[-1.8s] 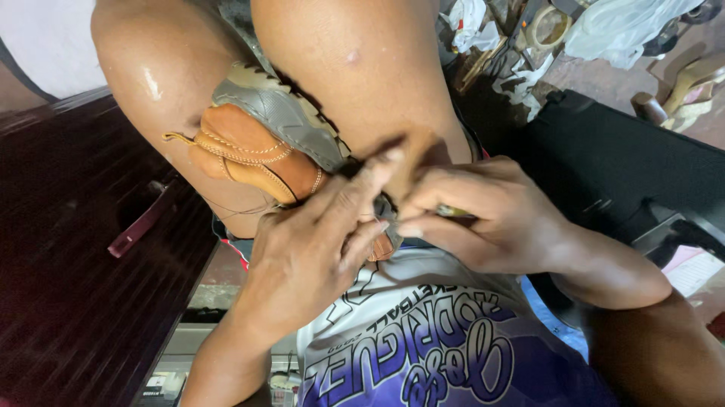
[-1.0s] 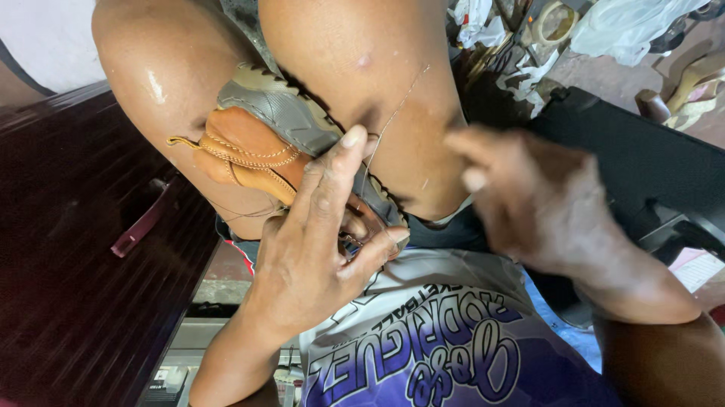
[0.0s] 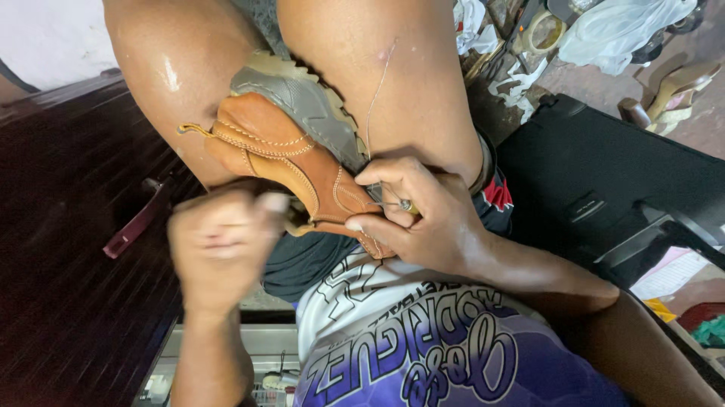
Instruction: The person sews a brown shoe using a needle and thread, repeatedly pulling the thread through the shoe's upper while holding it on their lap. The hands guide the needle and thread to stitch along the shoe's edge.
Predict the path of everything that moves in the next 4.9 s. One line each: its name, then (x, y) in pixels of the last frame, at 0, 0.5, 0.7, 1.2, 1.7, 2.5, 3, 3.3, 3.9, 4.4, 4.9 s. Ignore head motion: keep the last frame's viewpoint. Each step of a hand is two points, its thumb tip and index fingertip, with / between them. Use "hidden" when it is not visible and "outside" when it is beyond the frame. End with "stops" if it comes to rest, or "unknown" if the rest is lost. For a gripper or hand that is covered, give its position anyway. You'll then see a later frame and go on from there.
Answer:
stitching awl with yellowish handle: (406, 205) (415, 205) (444, 199) (406, 197) (466, 185) (413, 162) (478, 144) (387, 198) (379, 190) (375, 191) (369, 191)
thin sewing thread: (372, 113) (356, 111) (354, 118) (382, 177) (409, 186) (374, 161) (415, 166) (371, 199) (212, 187) (186, 192) (200, 228)
left hand: (277, 200)/(231, 242) (296, 199)/(284, 191) (312, 209)/(290, 207) (307, 199)/(271, 214) (313, 211)/(306, 199) (301, 220)/(279, 225) (331, 207)/(322, 194) (330, 204)/(323, 192) (338, 199)/(329, 187) (306, 203)/(300, 194) (98, 248)/(115, 266)
right hand: (360, 223)/(373, 179) (384, 236)/(389, 148) (424, 202)/(409, 153) (411, 193)/(411, 188) (437, 187)/(453, 188) (387, 175)/(402, 193) (469, 146)/(450, 132) (417, 208)/(396, 193) (416, 208)/(391, 183) (358, 241)/(375, 182) (374, 198)/(381, 190)

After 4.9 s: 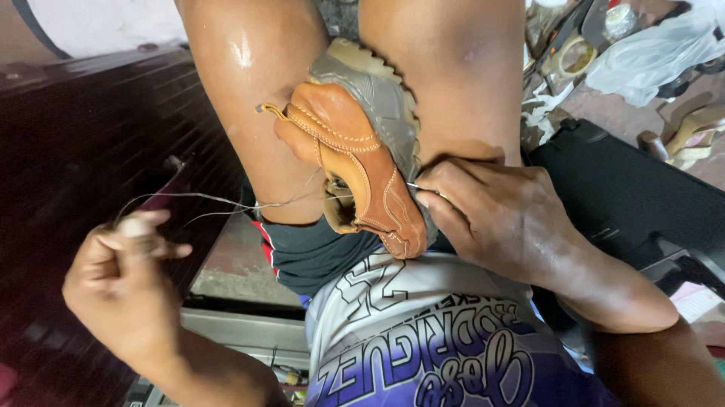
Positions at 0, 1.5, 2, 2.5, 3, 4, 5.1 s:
brown leather shoe with gray sole: (362, 153) (355, 145) (359, 151) (362, 150) (356, 143) (349, 143) (332, 146)
stitching awl with yellowish handle: (419, 187) (419, 176) (418, 180) (493, 170) (447, 212) hidden (435, 203)
thin sewing thread: (232, 203) hidden hidden (444, 169) (436, 214) (396, 179) (367, 195)
left hand: (130, 212)/(143, 233) (341, 191)/(334, 185) (347, 191)/(352, 180) (346, 193)/(333, 190) (411, 203)/(417, 188) (354, 205)/(357, 177) (315, 236)/(320, 214)
right hand: (423, 195)/(431, 186) (431, 194)/(434, 180) (420, 195)/(461, 186) (489, 174)/(556, 175) (433, 225)/(451, 191) (427, 204)/(429, 190) (419, 207)/(429, 203)

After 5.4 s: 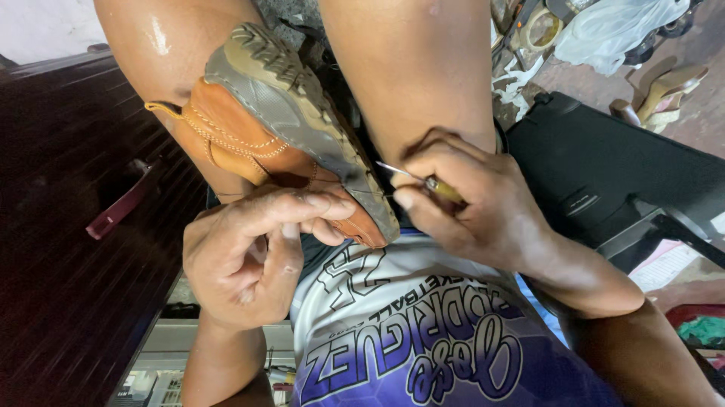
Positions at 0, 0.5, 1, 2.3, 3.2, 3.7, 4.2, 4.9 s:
brown leather shoe with gray sole: (285, 142) (294, 141) (308, 148) (335, 149) (322, 149) (315, 145) (323, 151) (324, 156)
stitching awl with yellowish handle: (433, 184) (421, 197) (443, 207) (456, 199) (422, 194) (424, 195) (393, 188) (484, 164)
thin sewing thread: (346, 190) (352, 187) (407, 196) (403, 119) (391, 107) (397, 113) (391, 110) (202, 175)
left hand: (291, 211)/(310, 204) (297, 209)/(312, 203) (356, 215)/(381, 185) (421, 224)/(387, 107) (275, 188)/(220, 232) (293, 190)/(283, 181) (307, 188)/(277, 196) (326, 205)/(326, 184)
right hand: (393, 195)/(401, 176) (394, 203)/(403, 200) (408, 214)/(417, 206) (458, 181)/(452, 156) (373, 222)/(383, 154) (389, 235)/(401, 130) (409, 182)/(413, 174) (449, 184)/(464, 191)

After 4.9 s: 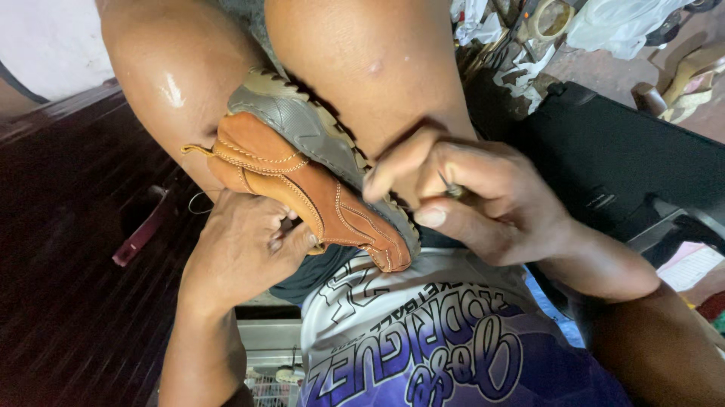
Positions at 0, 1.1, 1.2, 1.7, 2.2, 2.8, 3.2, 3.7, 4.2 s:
brown leather shoe with gray sole: (314, 176) (303, 171) (302, 173) (304, 173) (308, 171) (306, 180) (311, 182) (311, 178) (291, 167)
stitching awl with yellowish handle: (454, 190) (423, 174) (407, 199) (382, 199) (378, 198) (372, 196) (374, 195) (373, 194) hidden
thin sewing thread: (198, 203) (410, 166) (376, 201) (366, 201) (293, 203) (177, 206) (187, 203) (197, 200) (185, 198)
left hand: (318, 224)/(318, 203) (329, 214)/(323, 204) (328, 214)/(325, 204) (331, 214)/(326, 203) (343, 210)/(333, 198) (257, 236)/(254, 214) (200, 230)/(228, 235) (307, 212)/(309, 201) (291, 212)/(288, 205)
right hand: (418, 213)/(438, 215) (435, 181)/(414, 167) (417, 198)/(398, 186) (415, 209)/(386, 191) (379, 206)/(380, 196) (385, 208)/(389, 196) (385, 204)/(389, 193) (379, 208)/(384, 190) (368, 221)/(370, 196)

